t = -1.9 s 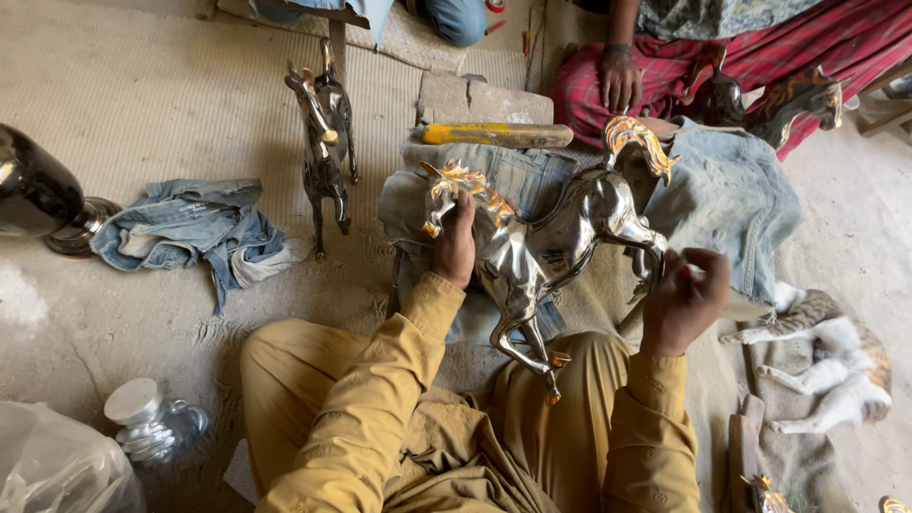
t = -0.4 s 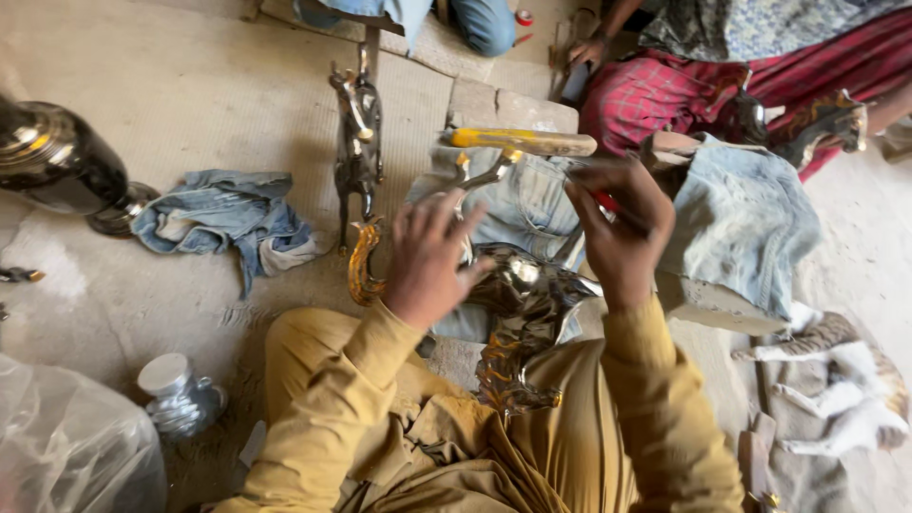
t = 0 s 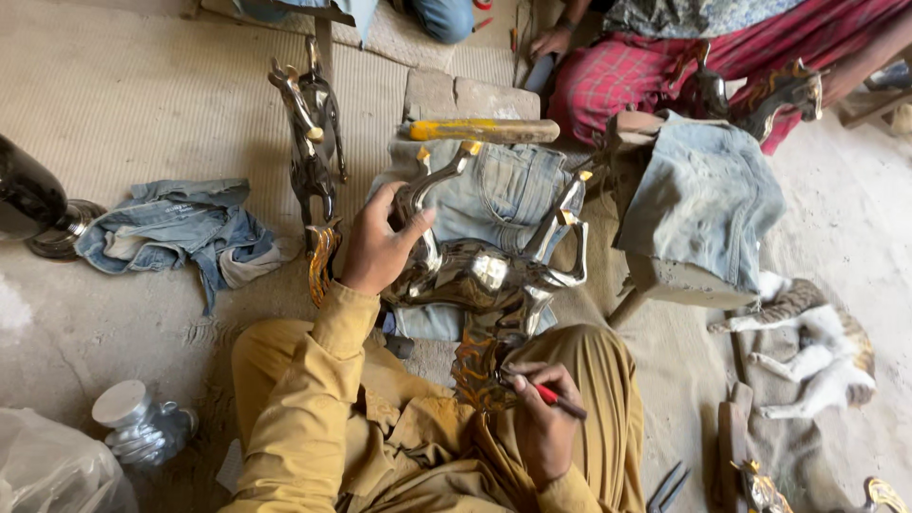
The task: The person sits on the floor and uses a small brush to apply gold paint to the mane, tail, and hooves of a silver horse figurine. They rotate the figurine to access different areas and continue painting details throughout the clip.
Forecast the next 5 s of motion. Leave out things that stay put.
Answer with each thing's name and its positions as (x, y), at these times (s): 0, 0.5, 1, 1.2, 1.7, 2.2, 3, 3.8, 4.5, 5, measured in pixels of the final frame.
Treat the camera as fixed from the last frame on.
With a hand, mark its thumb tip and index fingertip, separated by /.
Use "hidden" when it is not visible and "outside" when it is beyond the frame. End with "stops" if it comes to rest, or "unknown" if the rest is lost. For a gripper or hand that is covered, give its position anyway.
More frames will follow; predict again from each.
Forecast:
silver horse figurine with gold mane and tail: (477, 276) (486, 253) stops
small red-handled brush tool: (549, 396) (601, 330) (635, 295) (633, 244) (638, 216) (641, 214) (624, 273) (614, 282) (602, 282) (600, 295)
left hand: (434, 213)/(421, 192) (422, 202)/(405, 188) (422, 198)/(407, 178) (420, 199)/(405, 178) (416, 199)/(401, 179) stops
right hand: (521, 381)/(534, 384) (575, 315)/(589, 319) (608, 278)/(614, 280) (606, 232)/(615, 232) (599, 216)/(615, 218) (604, 223)/(621, 224) (604, 243)/(611, 256) (597, 253)/(602, 264) (572, 272)/(584, 276) (572, 286)/(581, 289)

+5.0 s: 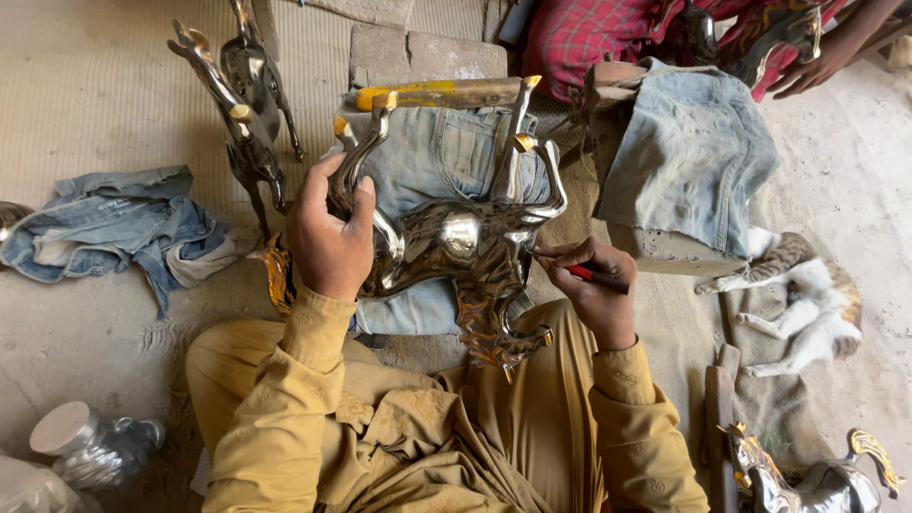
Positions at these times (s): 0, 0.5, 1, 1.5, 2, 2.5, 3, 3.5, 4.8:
small red-handled brush tool: (580, 272) (578, 302) (557, 332) (550, 332) (552, 323) (603, 235) (607, 219) (601, 241) (580, 263)
right hand: (550, 264)/(560, 267) (549, 292)/(560, 295) (534, 311)/(542, 323) (527, 322)/(529, 323) (530, 328)/(526, 324) (579, 223)/(592, 225) (571, 207)/(589, 212) (573, 219)/(592, 234) (559, 238)/(566, 250)

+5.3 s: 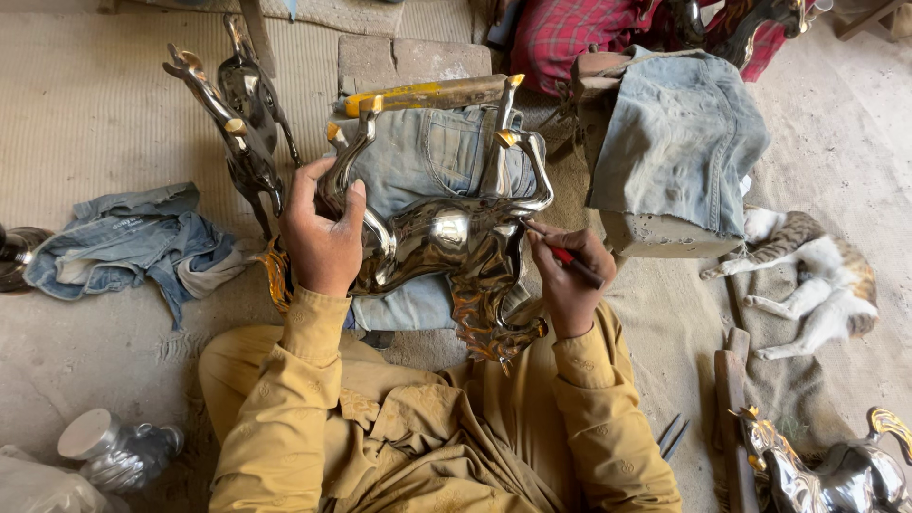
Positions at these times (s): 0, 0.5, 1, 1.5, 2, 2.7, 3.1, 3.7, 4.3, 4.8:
small red-handled brush tool: (563, 255) (569, 247) (567, 252) (568, 252) (566, 256) (565, 266) (567, 284) (554, 314) (549, 320) (545, 320)
right hand: (538, 232)/(549, 245) (539, 241)/(552, 242) (537, 242)/(550, 248) (537, 241)/(551, 246) (536, 250)/(549, 254) (537, 265)/(550, 267) (540, 277)/(551, 282) (534, 299)/(540, 301) (525, 303)/(533, 311) (521, 311)/(530, 311)

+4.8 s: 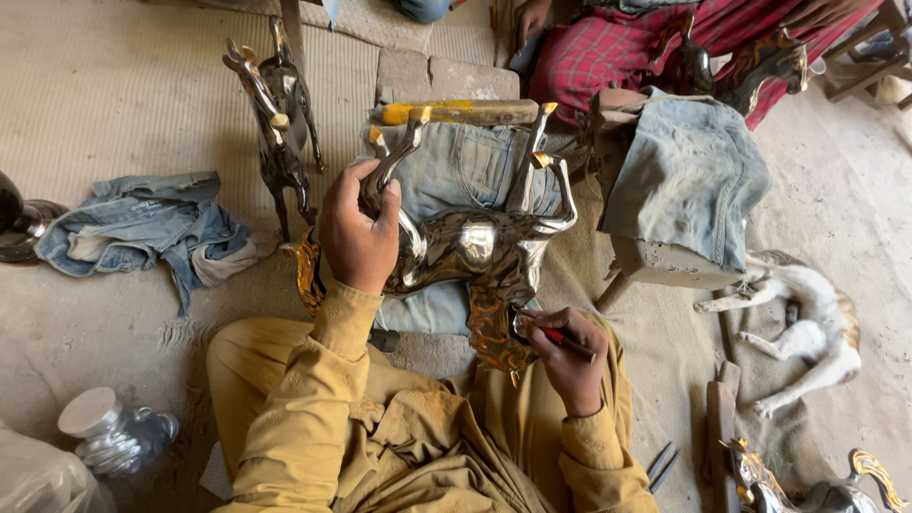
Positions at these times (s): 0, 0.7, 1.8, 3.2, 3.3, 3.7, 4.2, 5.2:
silver horse figurine with gold mane and tail: (472, 247) (472, 247) (471, 245) (470, 245) (469, 245) (472, 247) (470, 258) (552, 306)
small red-handled brush tool: (553, 335) (549, 335) (531, 374) (515, 374) (513, 373) (578, 349) (555, 352) (587, 407)
left hand: (394, 184)/(375, 164) (396, 185)/(377, 167) (389, 190)/(368, 172) (389, 190)/(369, 173) (389, 189)/(369, 172) (390, 214)/(365, 188) (335, 261)/(332, 261) (488, 242)/(494, 232)
right hand: (530, 325)/(538, 325) (531, 339)/(527, 333) (519, 348)/(524, 356) (506, 346)/(513, 356) (505, 350)/(510, 357) (566, 324)/(569, 332) (540, 340)/(548, 345) (592, 405)/(598, 413)

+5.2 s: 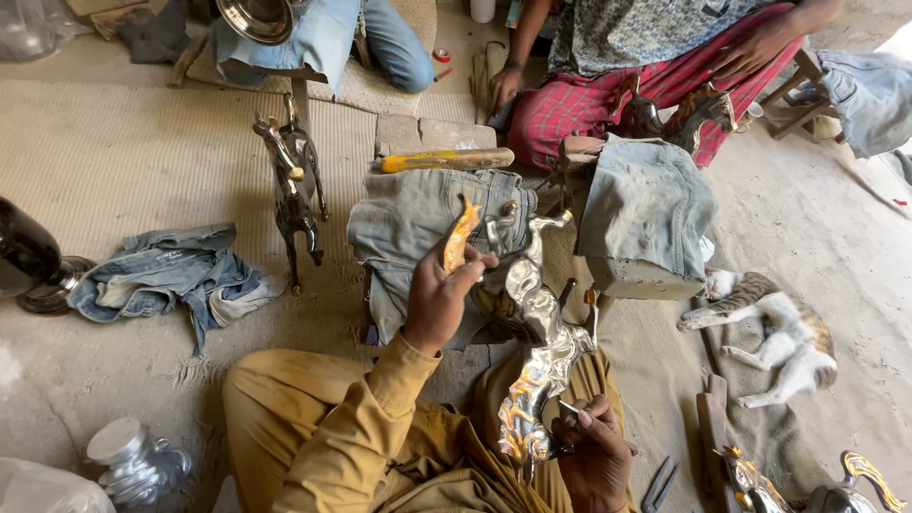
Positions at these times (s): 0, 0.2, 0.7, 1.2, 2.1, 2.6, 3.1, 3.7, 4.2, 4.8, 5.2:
silver horse figurine with gold mane and tail: (537, 313) (551, 331) (547, 334) (548, 331) stops
small red-handled brush tool: (581, 415) (597, 421) (602, 428) (574, 405) (576, 396) (575, 401) (580, 408) (582, 400) (589, 403) (574, 406) (567, 396)
left hand: (477, 262)/(482, 253) (501, 271)/(499, 269) (510, 308)/(501, 299) (507, 319)/(498, 305) (506, 325)/(496, 309) (506, 324)/(495, 309) (505, 324)/(494, 308) (503, 327)/(493, 312) (501, 317)/(492, 299) (494, 297)/(489, 290) (496, 298)/(491, 292)
right hand: (586, 412)/(593, 420) (603, 421)/(610, 428) (583, 412)/(589, 417) (555, 386)/(557, 380) (557, 390)/(560, 382) (556, 396)/(558, 387) (557, 388)/(563, 386) (560, 391)/(564, 384) (567, 393)/(571, 388) (555, 392)/(555, 385) (552, 389)/(555, 383)

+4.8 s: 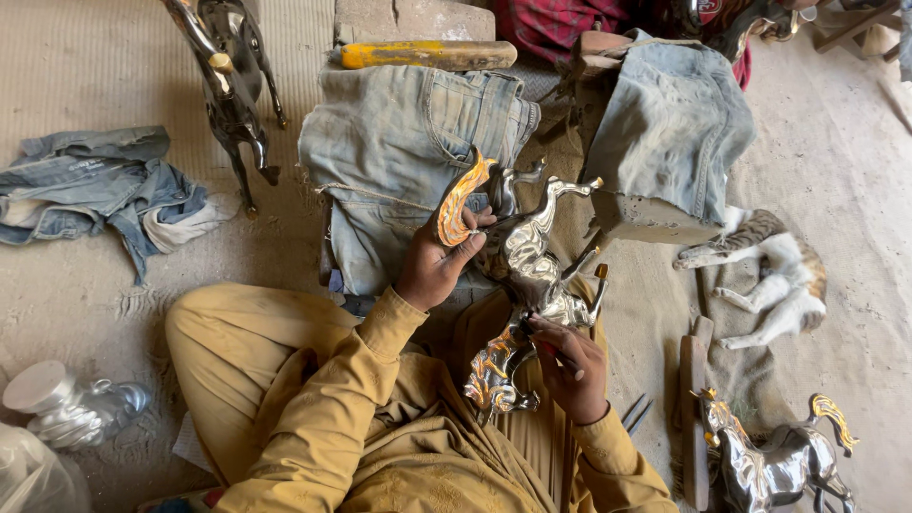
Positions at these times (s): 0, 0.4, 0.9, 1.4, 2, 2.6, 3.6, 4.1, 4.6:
small red-handled brush tool: (557, 356) (551, 345) (560, 336) (573, 351) (565, 358) (562, 338) (578, 356) (582, 376) (627, 316)
right hand: (539, 340)/(539, 334) (536, 337)/(539, 331) (542, 340)/(542, 328) (553, 346)/(557, 343) (546, 344)/(549, 342) (542, 338)/(548, 330) (556, 349)/(563, 349) (557, 364)/(565, 365) (619, 305)/(617, 302)

